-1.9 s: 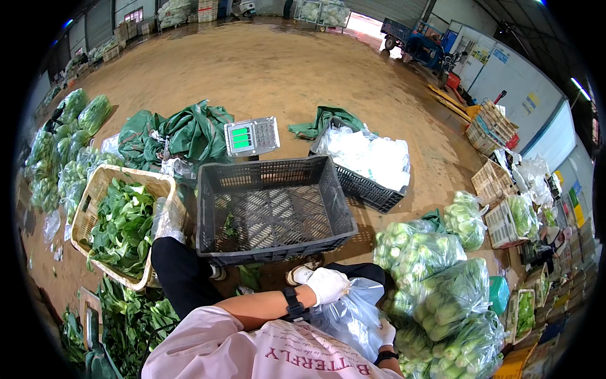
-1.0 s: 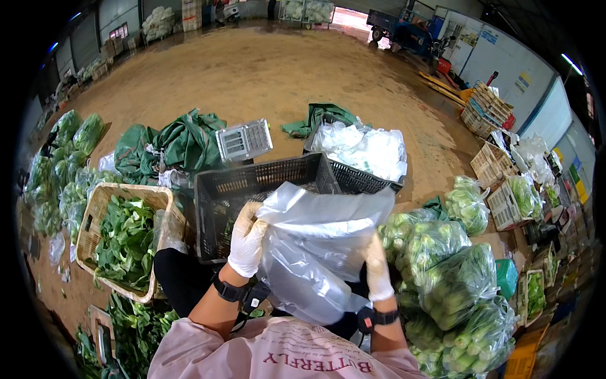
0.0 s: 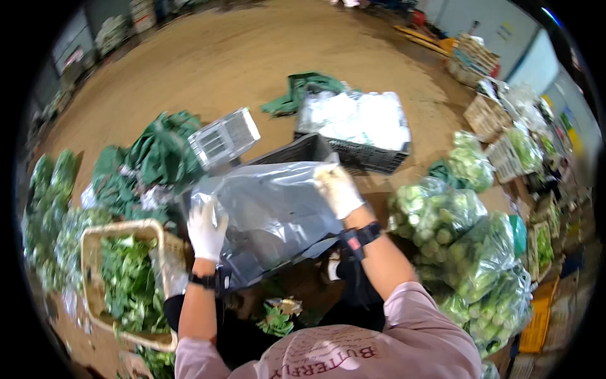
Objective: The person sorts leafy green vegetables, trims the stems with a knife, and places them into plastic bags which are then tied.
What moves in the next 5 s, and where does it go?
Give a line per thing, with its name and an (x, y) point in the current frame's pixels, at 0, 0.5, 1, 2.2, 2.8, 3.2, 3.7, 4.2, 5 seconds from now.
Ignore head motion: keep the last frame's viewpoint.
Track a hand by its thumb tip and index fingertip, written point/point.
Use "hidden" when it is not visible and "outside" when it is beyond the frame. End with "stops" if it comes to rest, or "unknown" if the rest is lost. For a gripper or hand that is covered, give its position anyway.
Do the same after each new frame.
clear plastic bag: (270, 216) (247, 217) (270, 188) (251, 227) (252, 222) (273, 238) (264, 225) (272, 210) (284, 207)
left hand: (228, 219)/(219, 202) (195, 221)/(199, 223) (167, 220)/(170, 215) (182, 238)/(181, 237) (197, 250)/(199, 243) (202, 231)/(199, 231) (228, 241)/(207, 231) (227, 239)/(209, 226) (220, 241)/(205, 221)
right hand: (318, 172)/(317, 174) (284, 199)/(283, 194) (358, 153)/(365, 150) (327, 166)/(326, 165) (355, 184)/(359, 189) (346, 161)/(351, 172) (267, 241)/(264, 239) (263, 246)/(261, 218) (261, 230)/(265, 223)

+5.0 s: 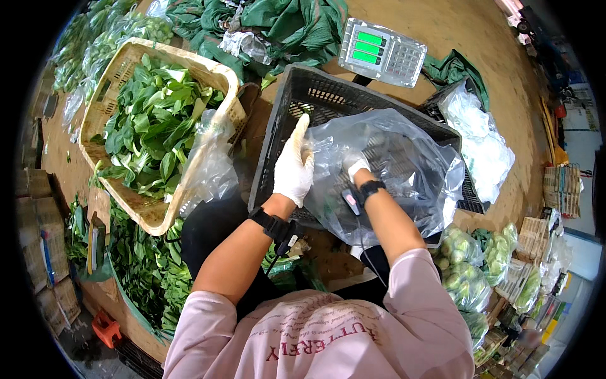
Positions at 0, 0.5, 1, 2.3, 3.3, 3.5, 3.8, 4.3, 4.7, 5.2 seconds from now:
clear plastic bag: (383, 175) (381, 171) (375, 168) (347, 194) stops
green woven sack of bok choy: (147, 270) (147, 270) (147, 270) (173, 281) (169, 312) (174, 305) (174, 301) (172, 290) (159, 339) (159, 332)
left hand: (299, 161)/(297, 127) (313, 173)/(317, 145) (303, 166)/(310, 133) (192, 340)/(198, 333) (214, 346)/(214, 342) (216, 344)/(220, 343) (203, 342)/(202, 353) (170, 327)/(172, 319) (226, 330)/(226, 320) (215, 331)/(207, 324)
right hand: (325, 160)/(330, 154) (336, 157)/(341, 156) (374, 165)/(377, 157) (205, 285)/(198, 282) (199, 282)/(193, 281) (203, 282)/(196, 282) (206, 280)/(199, 278) (206, 281)/(199, 281) (166, 314)/(177, 299) (172, 317)/(177, 313)

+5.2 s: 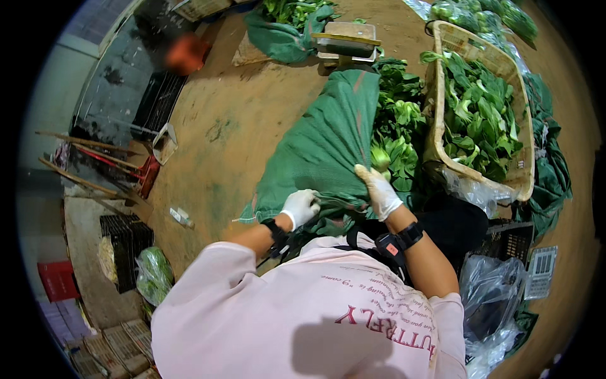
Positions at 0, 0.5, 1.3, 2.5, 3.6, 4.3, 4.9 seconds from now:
green woven sack of bok choy: (331, 147) (335, 142) (335, 149) (361, 122) stops
bok choy head: hidden hidden (287, 128) (315, 126) (488, 163) (478, 153) (486, 156)
left hand: (322, 210)/(321, 197) (350, 221)/(354, 206) (245, 166)/(250, 164) (325, 138)/(298, 116) (465, 173)/(461, 161) (465, 175)/(488, 134) (455, 160)/(452, 143)
right hand: (357, 167)/(351, 168) (363, 176)/(358, 173) (450, 218)/(459, 204) (458, 220)/(468, 211) (491, 173)/(483, 159) (496, 181)/(467, 157) (464, 169)/(456, 161)

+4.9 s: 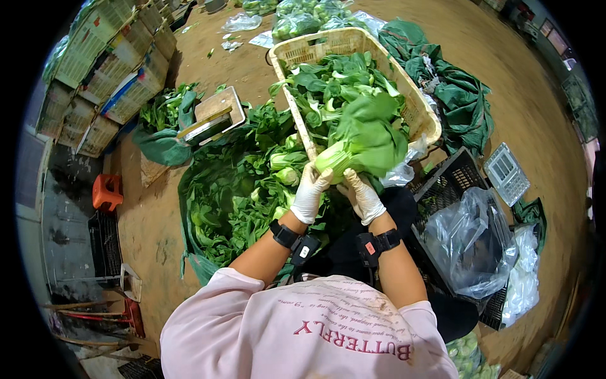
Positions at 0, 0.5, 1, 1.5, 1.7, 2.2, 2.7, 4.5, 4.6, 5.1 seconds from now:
clear plastic bag: (471, 243) (471, 243) (471, 243) (471, 243) (471, 243) (471, 243) (476, 245) (481, 234) (484, 230) (466, 236)
bok choy head: (360, 144) (368, 149) (385, 152) (386, 139) (359, 130) (501, 242) (491, 238) (458, 221) (453, 212) (447, 223)
left hand: (332, 169)/(326, 155) (360, 174)/(348, 160) (355, 178)/(351, 177) (366, 150)/(358, 137) (353, 165)/(340, 137) (481, 223)/(466, 160) (451, 219)/(442, 188) (478, 191)/(482, 199) (485, 199)/(489, 209) (454, 207)/(450, 189)
right hand: (349, 169)/(343, 165) (362, 165)/(377, 150) (387, 158)/(382, 151) (393, 157)/(376, 146) (354, 183)/(353, 172) (463, 251)/(515, 222) (472, 245)/(479, 223) (440, 227)/(446, 209) (440, 217)/(443, 207) (483, 238)/(485, 231)

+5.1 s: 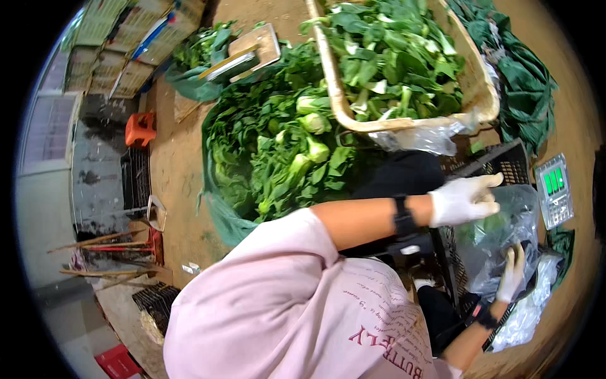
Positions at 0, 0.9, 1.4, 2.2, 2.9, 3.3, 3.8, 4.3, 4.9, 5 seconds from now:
bok choy head: (292, 176) (251, 173) (292, 190) (286, 206) (279, 218) (265, 173) (274, 167) (279, 197) (438, 266) (439, 258)
loose bok choy leaf: hidden hidden hidden (350, 237) (387, 204) hidden hidden hidden hidden hidden
left hand: (494, 214)/(496, 186) (244, 161)/(269, 154) (308, 171)/(326, 154) (319, 196)/(321, 162) (295, 219)/(320, 186) (261, 164)/(289, 138) (264, 152)/(287, 134) (315, 186)/(341, 155) (318, 151)/(328, 139) (314, 152)/(324, 138)
right hand: (512, 252)/(517, 244) (464, 253)/(468, 238) (358, 218)/(367, 190) (335, 189)/(335, 162) (356, 153)/(345, 148) (407, 251)/(407, 205) (410, 277)/(414, 276) (359, 266)/(416, 181) (462, 299)/(480, 250) (462, 293)/(480, 249)

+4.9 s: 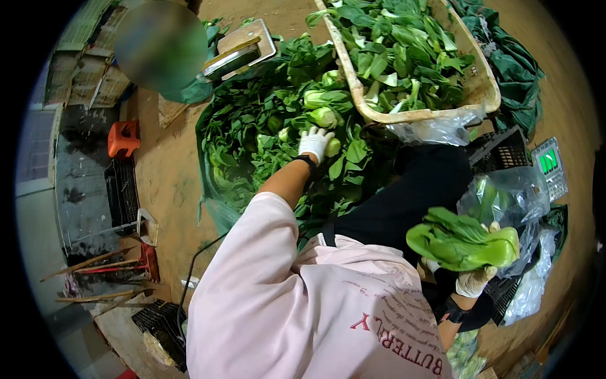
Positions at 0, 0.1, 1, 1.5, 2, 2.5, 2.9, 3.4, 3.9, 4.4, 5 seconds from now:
clear plastic bag: (507, 208) (507, 208) (507, 208) (507, 208) (507, 208) (507, 208) (507, 208) (507, 208) (507, 208) (507, 208) (529, 233)
bok choy head: (469, 244) (467, 236) (413, 260) (463, 262) (476, 282) (456, 293) (464, 286) (459, 271) (479, 259) (516, 294) (481, 212)
bok choy head: (329, 146) (326, 145) (435, 215) (443, 236) (496, 253) (493, 258) (496, 216) (488, 244) (513, 242) (542, 277) (496, 209)
left hand: (323, 148)/(332, 135) (319, 149)/(327, 134) (420, 227)/(432, 163) (459, 98)/(434, 42) (461, 265)/(503, 204) (449, 282)/(500, 208) (468, 216)/(490, 164) (466, 230)/(466, 217) (472, 292)/(494, 216) (508, 301)/(550, 245) (538, 208)/(532, 214)
right hand: (492, 269)/(496, 226) (490, 264)/(495, 225) (418, 295)/(410, 228) (473, 270)/(447, 219) (483, 294)/(493, 232) (449, 312)/(468, 267) (474, 305)/(501, 232) (446, 294)/(475, 254) (461, 271)/(497, 247) (537, 283)/(535, 260) (480, 222)/(483, 187)

